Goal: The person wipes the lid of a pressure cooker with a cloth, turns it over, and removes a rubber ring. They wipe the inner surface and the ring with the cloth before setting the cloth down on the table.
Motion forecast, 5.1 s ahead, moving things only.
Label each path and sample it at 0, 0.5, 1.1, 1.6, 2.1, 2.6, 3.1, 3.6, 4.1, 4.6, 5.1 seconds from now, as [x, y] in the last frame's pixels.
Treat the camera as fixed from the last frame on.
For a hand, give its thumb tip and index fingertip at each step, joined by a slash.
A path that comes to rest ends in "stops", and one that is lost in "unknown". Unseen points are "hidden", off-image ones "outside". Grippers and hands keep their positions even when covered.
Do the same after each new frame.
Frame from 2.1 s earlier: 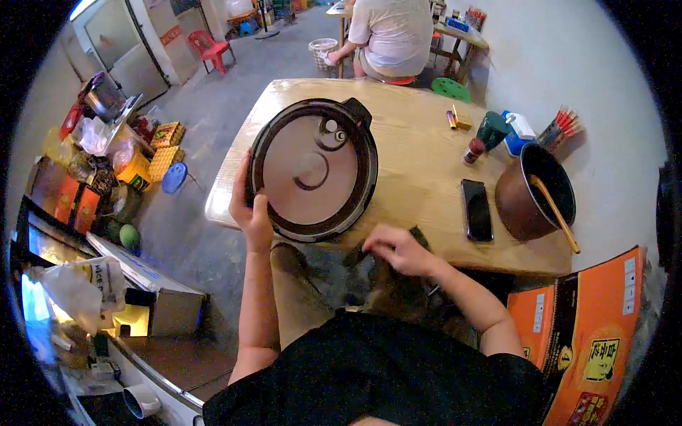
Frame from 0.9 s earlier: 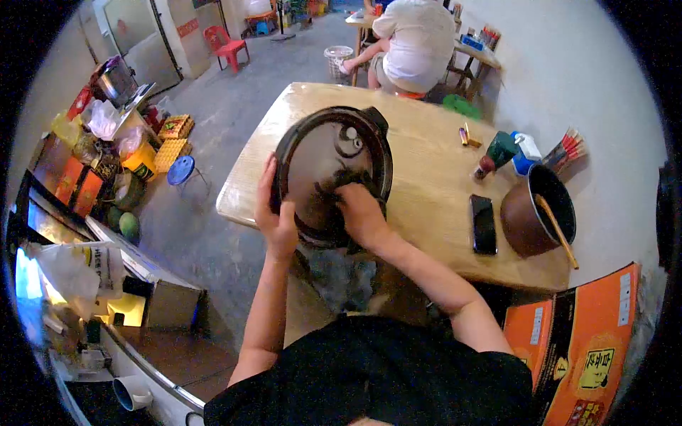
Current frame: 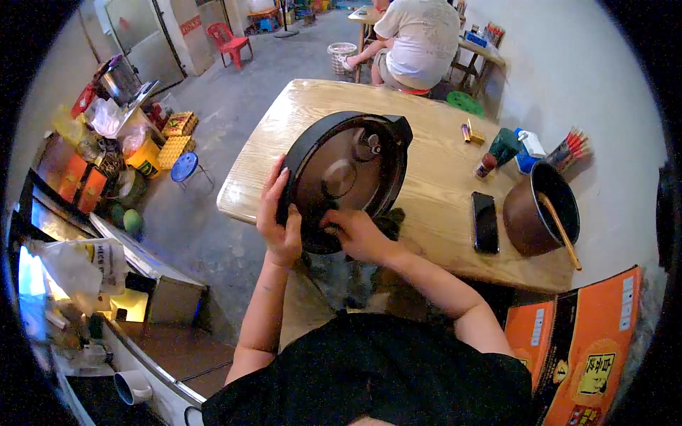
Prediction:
dark green cloth: [375, 223] [354, 221] [349, 207] [319, 160] [343, 203] [374, 176] [326, 217] [346, 205] [370, 159] [322, 220] [416, 205]
left hand: [288, 202]/[285, 165] [279, 203]/[268, 167] [279, 201]/[270, 164] [283, 196]/[273, 157] [284, 199]/[273, 161] [292, 203]/[282, 162] [289, 199]/[278, 159] [284, 197]/[272, 164] [287, 197]/[274, 162] [291, 196]/[280, 160] [281, 192]/[270, 162]
right hand: [332, 227]/[325, 220] [370, 172]/[359, 161] [353, 232]/[332, 226] [319, 169]/[309, 149] [319, 228]/[304, 210] [384, 168]/[378, 144] [352, 216]/[338, 198] [347, 236]/[323, 226] [378, 174]/[373, 159] [335, 225]/[329, 215] [445, 168]/[429, 166]

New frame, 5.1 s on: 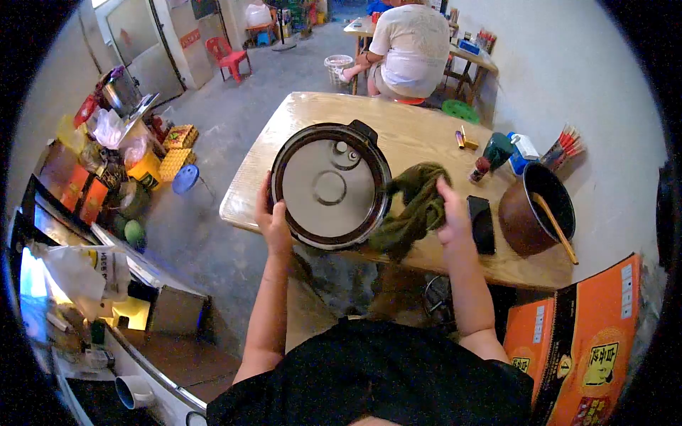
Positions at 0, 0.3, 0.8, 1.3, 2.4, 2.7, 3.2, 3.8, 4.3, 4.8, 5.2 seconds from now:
dark green cloth: [411, 209] [385, 162] [358, 214] [331, 198] [356, 194] [347, 202] [321, 163] [338, 177] [348, 188] [348, 190] [353, 194]
left hand: [281, 200]/[270, 171] [281, 194]/[272, 165] [280, 195]/[272, 167] [280, 194]/[271, 166] [281, 193]/[272, 167] [277, 194]/[268, 171] [283, 195]/[273, 168] [286, 195]/[277, 167] [289, 192]/[279, 166] [286, 192]/[277, 170] [286, 185]/[279, 168]
right hand: [438, 172]/[422, 171] [377, 180]/[383, 162] [366, 218]/[363, 212] [334, 221]/[314, 207] [304, 188]/[296, 164] [337, 222]/[323, 221] [321, 170]/[313, 153] [332, 162]/[329, 155] [341, 159]/[341, 149] [310, 203]/[296, 189] [301, 190]/[294, 173]

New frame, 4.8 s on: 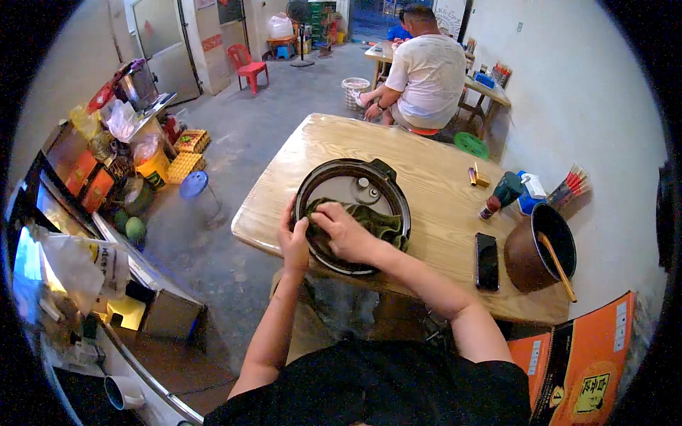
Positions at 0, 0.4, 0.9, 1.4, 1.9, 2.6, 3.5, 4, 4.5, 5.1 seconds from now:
black pressure cooker lid: [352, 216] [353, 218] [355, 217] [354, 217] [355, 218] [356, 217] [364, 214] [367, 217] [369, 221] [375, 224]
dark green cloth: [365, 222] [370, 226] [370, 222] [363, 222] [363, 223] [399, 214] [384, 215] [405, 198] [393, 242] [402, 243]
left hand: [304, 217]/[296, 194] [306, 210]/[299, 192] [301, 207]/[298, 192] [302, 209]/[299, 193] [305, 212]/[298, 192] [311, 209]/[304, 189] [319, 211]/[310, 185] [330, 205]/[317, 182] [333, 199]/[320, 190] [324, 203]/[322, 196]
right hand: [327, 231]/[315, 215] [319, 216]/[314, 199] [325, 207]/[316, 193] [341, 197]/[337, 184] [344, 202]/[341, 186] [398, 199]/[392, 187] [376, 231]/[368, 215] [408, 197]/[404, 182] [380, 260]/[383, 251] [375, 269]/[355, 264]

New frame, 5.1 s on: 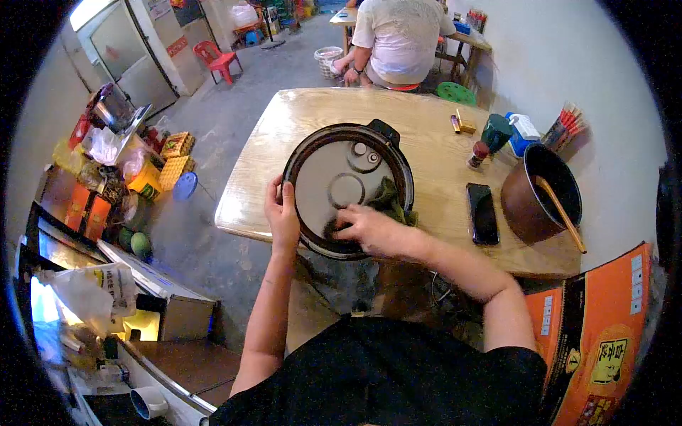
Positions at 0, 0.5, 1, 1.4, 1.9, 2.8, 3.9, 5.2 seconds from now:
black pressure cooker lid: [346, 191] [336, 179] [340, 185] [334, 183] [323, 184] [334, 187] [347, 188] [329, 176]
dark green cloth: [382, 206] [378, 209] [359, 187] [363, 227] [381, 164] [375, 224] [388, 204] [343, 208]
left hand: [288, 179]/[287, 172] [284, 183]/[273, 166] [283, 191]/[272, 172] [283, 196]/[265, 178] [279, 201]/[260, 179] [287, 208]/[271, 183] [294, 214]/[285, 185] [283, 191]/[266, 171]
right hand: [357, 237]/[335, 235] [364, 231]/[359, 217] [356, 186]/[355, 163] [329, 244]/[315, 228] [396, 163]/[391, 149] [386, 200]/[387, 184] [385, 205]/[378, 193] [323, 223]/[310, 198]

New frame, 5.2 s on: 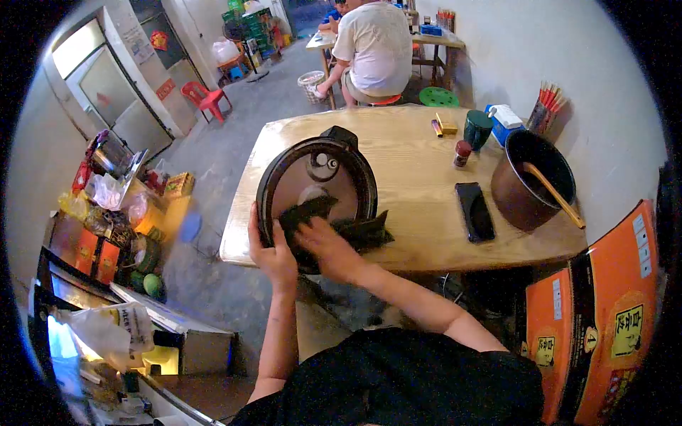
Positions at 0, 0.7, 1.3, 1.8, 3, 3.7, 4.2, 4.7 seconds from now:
black pressure cooker lid: [315, 199] [318, 204] [313, 205] [315, 206] [317, 205] [311, 205] [312, 205] [314, 216]
dark green cloth: [336, 227] [329, 233] [325, 241] [328, 187] [306, 203] [317, 214] [321, 199] [347, 215]
left hand: [274, 219]/[257, 203] [276, 223]/[258, 205] [273, 224]/[254, 208] [276, 228]/[256, 209] [280, 230]/[259, 208] [275, 230]/[251, 209] [279, 226]/[255, 206] [274, 235]/[259, 217]
right hand: [319, 244]/[304, 222] [329, 246]/[311, 226] [321, 244]/[308, 223] [340, 182]/[344, 158] [300, 196]/[293, 179] [322, 204]/[311, 187] [325, 192]/[320, 179] [335, 189]/[340, 180]

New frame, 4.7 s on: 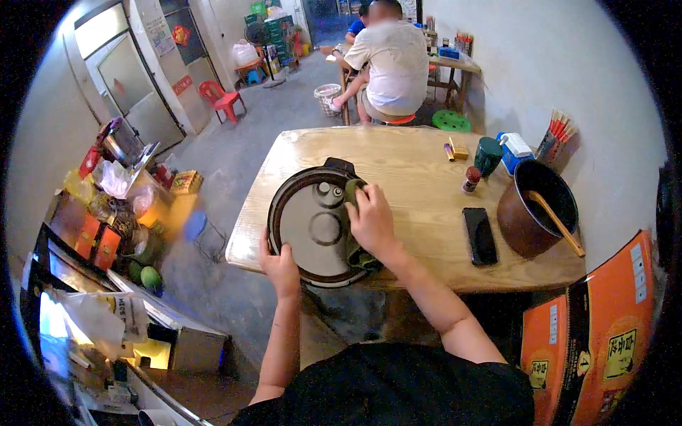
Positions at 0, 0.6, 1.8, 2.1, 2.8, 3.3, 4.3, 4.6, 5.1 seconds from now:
dark green cloth: [358, 229] [352, 234] [350, 233] [313, 216] [326, 212] [375, 238] [364, 225] [353, 264] [360, 264]
left hand: [284, 242]/[270, 222] [284, 236]/[271, 220] [284, 232]/[273, 217] [272, 232]/[270, 225] [285, 231]/[275, 219] [287, 237]/[274, 221] [279, 235]/[266, 214] [295, 239]/[284, 215] [287, 240]/[277, 216]
right hand: [349, 202]/[354, 194] [342, 199]/[347, 192] [317, 191]/[321, 187] [289, 230]/[284, 226] [328, 246]/[317, 223] [368, 263]/[368, 261] [372, 235]/[358, 220] [339, 274]/[331, 264] [371, 224]/[366, 213]

